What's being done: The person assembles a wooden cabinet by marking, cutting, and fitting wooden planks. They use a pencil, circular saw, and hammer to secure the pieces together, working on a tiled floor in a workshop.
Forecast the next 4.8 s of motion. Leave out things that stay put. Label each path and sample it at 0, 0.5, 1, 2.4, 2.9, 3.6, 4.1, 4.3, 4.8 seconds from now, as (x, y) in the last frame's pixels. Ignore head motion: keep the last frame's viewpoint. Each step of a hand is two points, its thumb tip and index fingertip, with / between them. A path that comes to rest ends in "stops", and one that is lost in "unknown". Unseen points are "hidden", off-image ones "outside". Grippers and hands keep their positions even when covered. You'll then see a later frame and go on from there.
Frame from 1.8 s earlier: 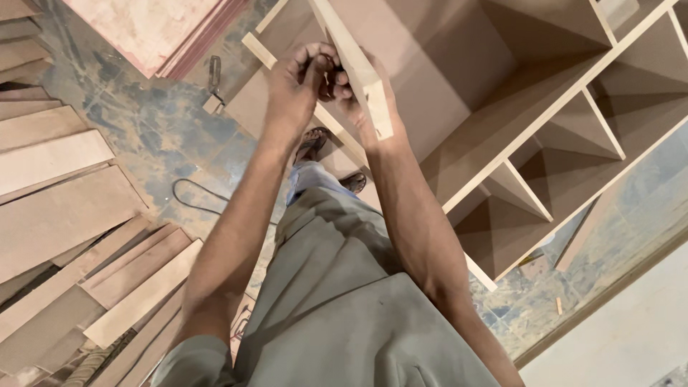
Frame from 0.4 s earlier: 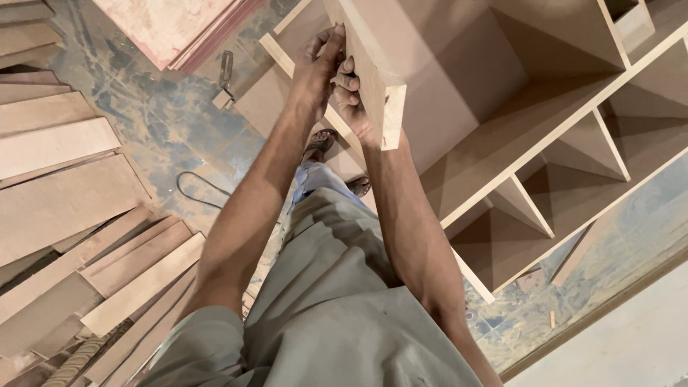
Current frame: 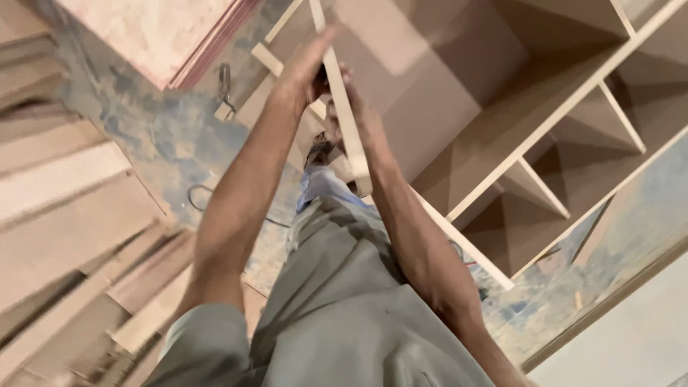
long wooden plank: (337, 86) (423, 62) (391, 129) (359, 125) (370, 134) (394, 147) (392, 154) (395, 148) (359, 119)
left hand: (334, 33)/(333, 40) (356, 96)/(369, 65) (354, 115)/(366, 110) (344, 127)/(338, 111) (354, 134)/(349, 119) (439, 215)/(438, 206) (438, 216)/(433, 206) (442, 214)/(439, 205) (346, 105)/(340, 89)
right hand: (353, 86)/(334, 103) (454, 117)/(497, 70) (413, 159)/(416, 142) (377, 149)/(380, 148) (377, 156)/(386, 153) (447, 222)/(451, 223) (442, 221)/(446, 225) (443, 218)/(448, 224) (380, 137)/(384, 128)

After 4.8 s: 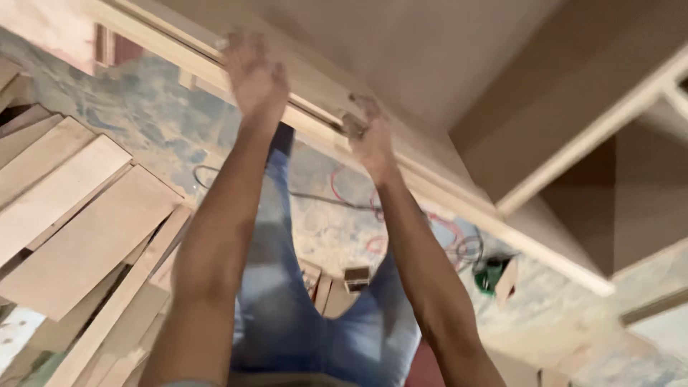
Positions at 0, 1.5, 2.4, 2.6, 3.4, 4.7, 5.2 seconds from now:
long wooden plank: (306, 86) (242, 67) (248, 65) (256, 69) (192, 57) (225, 61) (230, 75)
left hand: (283, 63)/(263, 37) (168, 11)/outside (171, 15)/outside (178, 14)/(122, 3) (102, 15)/(106, 21) (129, 16)/(122, 22) (127, 23)/(120, 28)
right hand: (347, 114)/(353, 94) (182, 33)/(185, 14) (177, 37)/(185, 25) (173, 37)/(177, 14) outside/(156, 4) outside outside/(153, 9)

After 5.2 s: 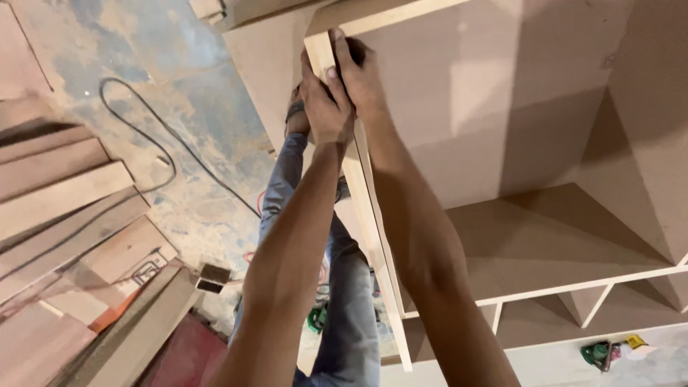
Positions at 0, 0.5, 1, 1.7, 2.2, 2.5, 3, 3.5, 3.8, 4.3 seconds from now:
long wooden plank: (371, 177) (372, 175) (371, 177) (372, 180) (374, 179) (365, 157) (401, 216) (402, 247) (408, 258) (400, 244)
left hand: (330, 72)/(305, 49) (332, 71)/(303, 48) (332, 71)/(303, 51) (332, 72)/(306, 50) (333, 72)/(304, 52) (332, 73)/(302, 53) (404, 178)/(415, 157) (400, 313)/(400, 298) (399, 309)/(397, 295) (395, 302)/(393, 289)
right hand: (341, 39)/(331, 47) (343, 43)/(331, 48) (341, 42)/(330, 45) (342, 44)/(334, 51) (342, 48)/(334, 45) (339, 48)/(343, 44) (417, 276)/(415, 270) (408, 322)/(410, 322) (405, 318)/(406, 324) (397, 306)/(396, 313)

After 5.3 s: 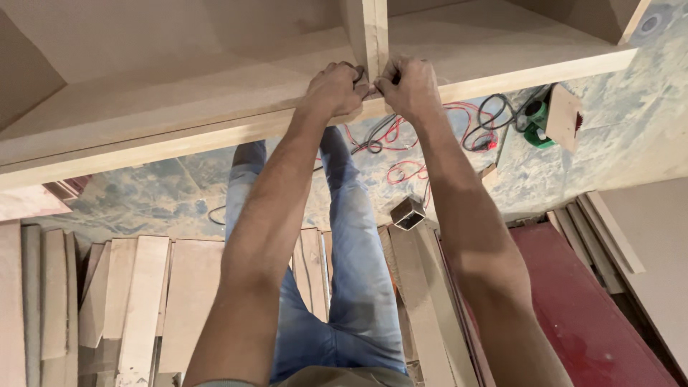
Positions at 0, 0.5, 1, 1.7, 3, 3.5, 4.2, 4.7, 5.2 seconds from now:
long wooden plank: (188, 97) (186, 100) (181, 102) (183, 100) (157, 108) (122, 121) (126, 119) (124, 123) (123, 130)
left hand: (370, 89)/(358, 79) (369, 91)/(352, 74) (367, 91)/(352, 79) (368, 90)/(351, 87) (361, 89)/(345, 80) (224, 149)/(184, 101) (122, 146)/(112, 126) (124, 138)/(112, 118) (201, 249)/(185, 234)
right hand: (378, 79)/(388, 81) (379, 81)/(388, 81) (377, 81)/(387, 81) (376, 81)/(386, 82) (380, 84)/(389, 84) (278, 146)/(287, 81) (183, 144)/(165, 122) (185, 143)/(164, 114) (239, 246)/(234, 237)

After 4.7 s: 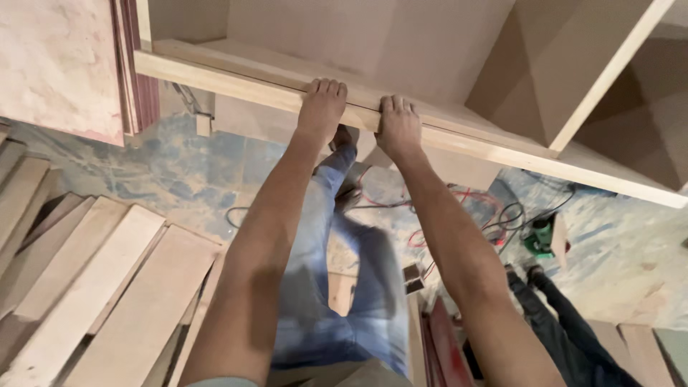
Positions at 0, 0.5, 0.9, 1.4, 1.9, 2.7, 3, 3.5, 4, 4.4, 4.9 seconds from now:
left hand: (336, 103)/(340, 83) (350, 224)/(347, 204) (328, 280)/(330, 260) (305, 276)/(313, 260) (152, 257)/(153, 239) outside unknown
right hand: (381, 129)/(385, 101) (378, 236)/(377, 226) (345, 302)/(345, 296) (322, 309)/(315, 304) (160, 271)/(160, 272) outside unknown

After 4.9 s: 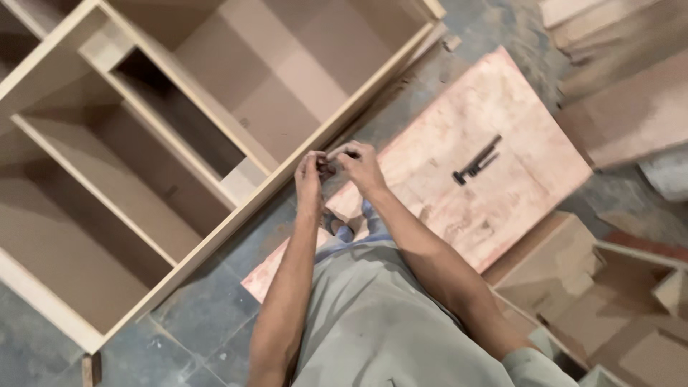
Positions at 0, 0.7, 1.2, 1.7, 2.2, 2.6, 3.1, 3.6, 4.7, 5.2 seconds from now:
left hand: (312, 153)/(325, 156) (328, 127)/(332, 124) (325, 127)/(328, 125) (306, 142)/(310, 143) (310, 148)/(315, 150) (287, 162)/(295, 165) (266, 179)/(276, 177) (260, 184)/(272, 180) (279, 168)/(280, 167) (281, 162)/(285, 165)
right hand: (341, 159)/(333, 159) (345, 136)/(325, 120) (344, 138)/(325, 120) (321, 152)/(301, 137) (319, 157)/(302, 147) (306, 151)/(297, 154) (288, 174)/(278, 174) (290, 176)/(284, 180) (291, 176)/(270, 165) (295, 174)/(274, 161)

